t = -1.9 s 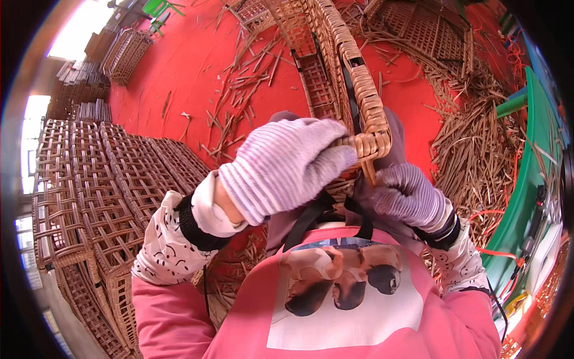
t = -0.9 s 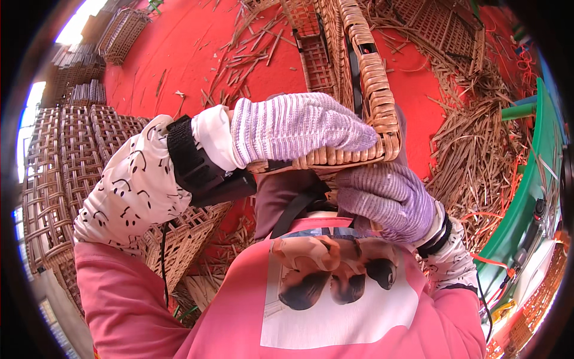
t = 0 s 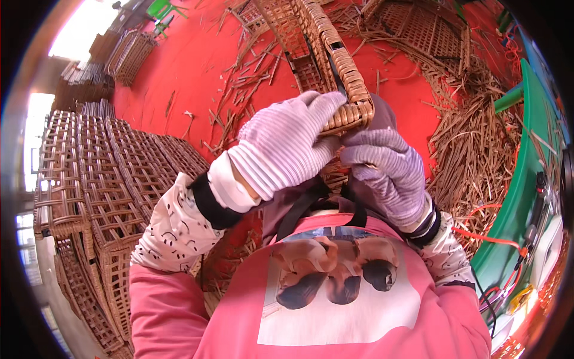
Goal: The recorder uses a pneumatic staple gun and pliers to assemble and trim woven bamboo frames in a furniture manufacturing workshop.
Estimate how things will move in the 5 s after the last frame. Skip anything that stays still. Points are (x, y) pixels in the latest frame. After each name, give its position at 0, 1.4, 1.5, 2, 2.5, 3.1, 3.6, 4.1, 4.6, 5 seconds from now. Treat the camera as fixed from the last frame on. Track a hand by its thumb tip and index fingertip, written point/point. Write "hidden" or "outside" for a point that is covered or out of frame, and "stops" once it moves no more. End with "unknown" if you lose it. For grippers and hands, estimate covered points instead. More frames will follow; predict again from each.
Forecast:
woven bamboo basket frame: (318, 67) (315, 74) (315, 73) (306, 70) (319, 67) (320, 63) (328, 52) (344, 55) (363, 58) (324, 25)
gray pneumatic staple gun: (542, 202) (542, 202) (542, 202) (542, 202) (542, 202) (542, 202) (542, 202) (542, 202) (541, 206) (549, 214)
left hand: (328, 141)/(334, 96) (325, 121)/(347, 112) (322, 122)/(341, 113) (319, 113)/(334, 90) (329, 111)/(345, 101) (348, 125)/(347, 121) (360, 123)/(362, 102) (368, 94)/(358, 94) (345, 60)/(340, 65) (380, 71)/(367, 70)
right hand: (356, 171)/(348, 158) (346, 139)/(340, 138) (342, 134)/(337, 134) (344, 122)/(351, 113) (352, 150)/(339, 127) (354, 163)/(341, 140) (356, 156)/(343, 133) (405, 152)/(406, 136) (531, 233)/(540, 244) (537, 212)/(543, 206)

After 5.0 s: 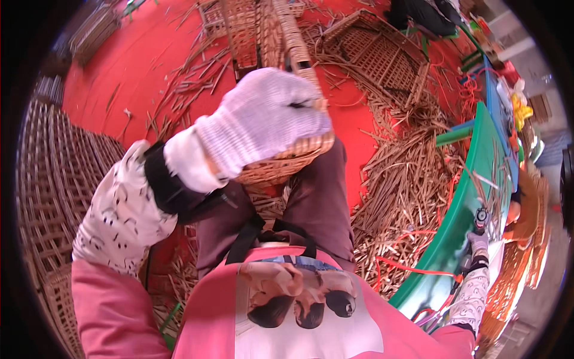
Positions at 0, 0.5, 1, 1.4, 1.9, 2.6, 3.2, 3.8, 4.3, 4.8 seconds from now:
woven bamboo basket frame: (269, 67) (256, 101) (248, 103) (241, 102) (246, 81) (246, 86) (273, 124) (268, 101) (242, 93) (244, 100)
gray pneumatic staple gun: (480, 229) (444, 223) (372, 237) (364, 238) (380, 235) (467, 208) (466, 217) stops
pink-handled cutting pliers: (434, 319) hidden hidden hidden hidden hidden (426, 300) (470, 279) (327, 153) (318, 152)
left hand: (316, 125)/(303, 122) (318, 112)/(313, 111) (321, 124)/(317, 116) (320, 125)/(315, 115) (317, 107)/(309, 113) (300, 155)/(262, 142) (274, 138)/(256, 113) (284, 175)/(272, 124) (291, 187)/(266, 125) (295, 188)/(270, 130)
right hand: (467, 229)/(473, 223) (416, 254)/(423, 243) (346, 253)/(352, 243) (344, 246)/(348, 240) (368, 241)/(371, 241) (463, 206)/(462, 207) (415, 312)/(439, 307) (456, 282)/(470, 271) (329, 160)/(351, 114) (329, 157)/(346, 112)

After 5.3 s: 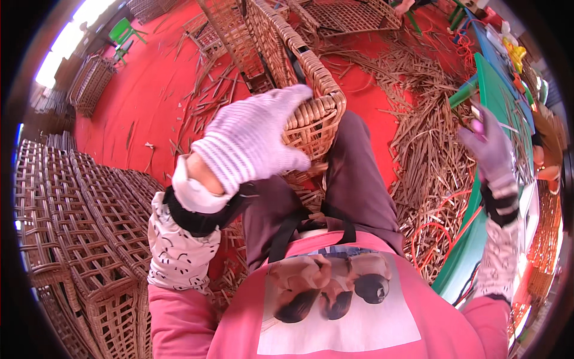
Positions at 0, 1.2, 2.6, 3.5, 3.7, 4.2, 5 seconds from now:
woven bamboo basket frame: (283, 76) (263, 42) (249, 70) (216, 67) (213, 70) (218, 55) (247, 41)
pink-handled cutting pliers: (478, 124) hidden (486, 271) stops
left hand: (304, 160)/(305, 91) (290, 141)/(278, 102) (223, 151)/(195, 145) (129, 92)/(137, 110) (120, 106)/(134, 121) (119, 99)/(144, 109) (278, 91)/(289, 87)
right hand: (462, 128)/(475, 108) (331, 116)/(320, 86) (287, 174)/(287, 150) (270, 70)/(271, 66) (289, 27)/(289, 23) (257, 88)/(251, 90) (322, 24)/(317, 29)

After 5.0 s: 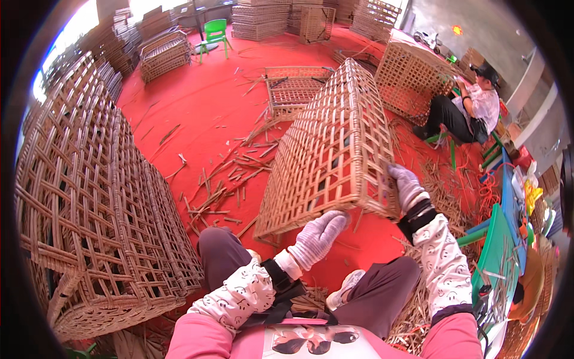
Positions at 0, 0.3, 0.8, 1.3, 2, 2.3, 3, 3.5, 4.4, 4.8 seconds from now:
woven bamboo basket frame: (327, 153) (342, 168) (334, 190) (379, 234) (417, 249) (410, 233) (387, 224) (372, 219) (359, 215) (363, 213)
gray pneumatic staple gun: (484, 305) (484, 305) (484, 305) (484, 305) (484, 305) (480, 312) (508, 292) (470, 292) (460, 283) (493, 312)
left hand: (337, 220)/(345, 218) (303, 232)/(304, 224) (287, 186)/(302, 165) (325, 240)/(340, 222) (394, 268)/(406, 253) (398, 277)/(406, 258) (401, 273)/(410, 253) (401, 281)/(403, 276) (402, 274)/(411, 267) (406, 245)/(407, 238)
right hand: (388, 164)/(381, 165) (405, 177)/(396, 165) (412, 195)/(417, 196) (437, 229)/(440, 224) (517, 314)/(519, 308) (477, 318)/(480, 313) (499, 323)/(501, 309) (462, 338)/(461, 316) (461, 321)/(461, 306) (481, 329)/(488, 316)

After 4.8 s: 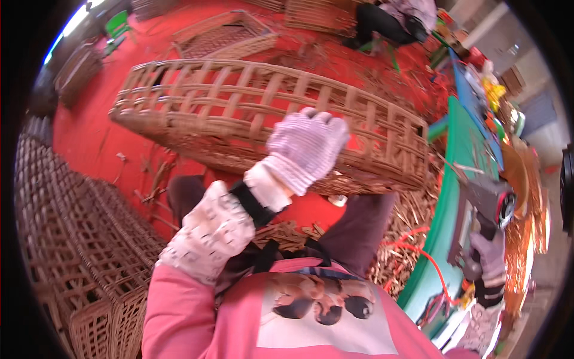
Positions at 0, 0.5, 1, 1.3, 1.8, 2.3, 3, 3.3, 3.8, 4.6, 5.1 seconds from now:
woven bamboo basket frame: (274, 121) (262, 120) (268, 109) (266, 102) (212, 135) (167, 150) (161, 152) (185, 149) (249, 116) (229, 107) (229, 101)
gray pneumatic staple gun: (483, 215) (467, 235) (498, 211) (499, 212) (375, 123) (180, 143) (148, 173) (289, 148) (471, 245) hidden hidden
left hand: (340, 144)/(338, 136) (188, 122)/(171, 92) (183, 107)/(173, 78) (199, 101)/(177, 70) (194, 166)/(181, 138) (188, 187)/(180, 185) (187, 188)/(175, 185) (186, 162)/(178, 160) (156, 127)/(128, 114) (192, 145)/(180, 134) (195, 137)/(174, 123)
right hand: (475, 237)/(479, 221) (461, 249)/(468, 239) (493, 232)/(497, 218) (493, 227)/(496, 210) (422, 200)/(418, 166) (304, 203)/(287, 168) (260, 206)/(249, 185) (386, 201)/(391, 189) (465, 244)/(479, 233) (190, 109)/(177, 77) (190, 67)/(187, 57)

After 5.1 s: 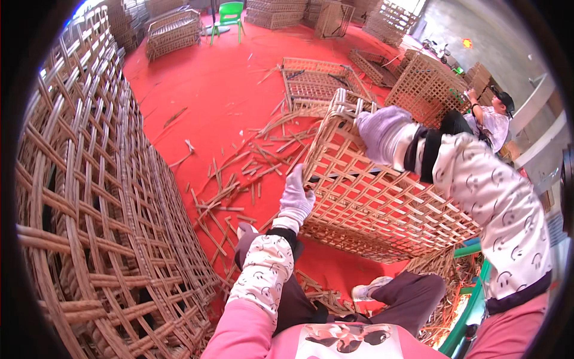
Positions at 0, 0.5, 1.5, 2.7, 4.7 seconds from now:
woven bamboo basket frame: (381, 188) (434, 150) (448, 261) (434, 251) (442, 250)
gray pneumatic staple gun: hidden hidden (478, 339) (501, 316) (495, 308)
left hand: (309, 191)/(295, 166) (341, 118)/(357, 80) (434, 281)/(448, 262) (424, 277)/(439, 257) (439, 297)/(449, 289)
right hand: (378, 142)/(375, 126) (504, 174)/(518, 153) (480, 330)/(486, 327) (491, 341)/(495, 322) (482, 338)/(484, 326)

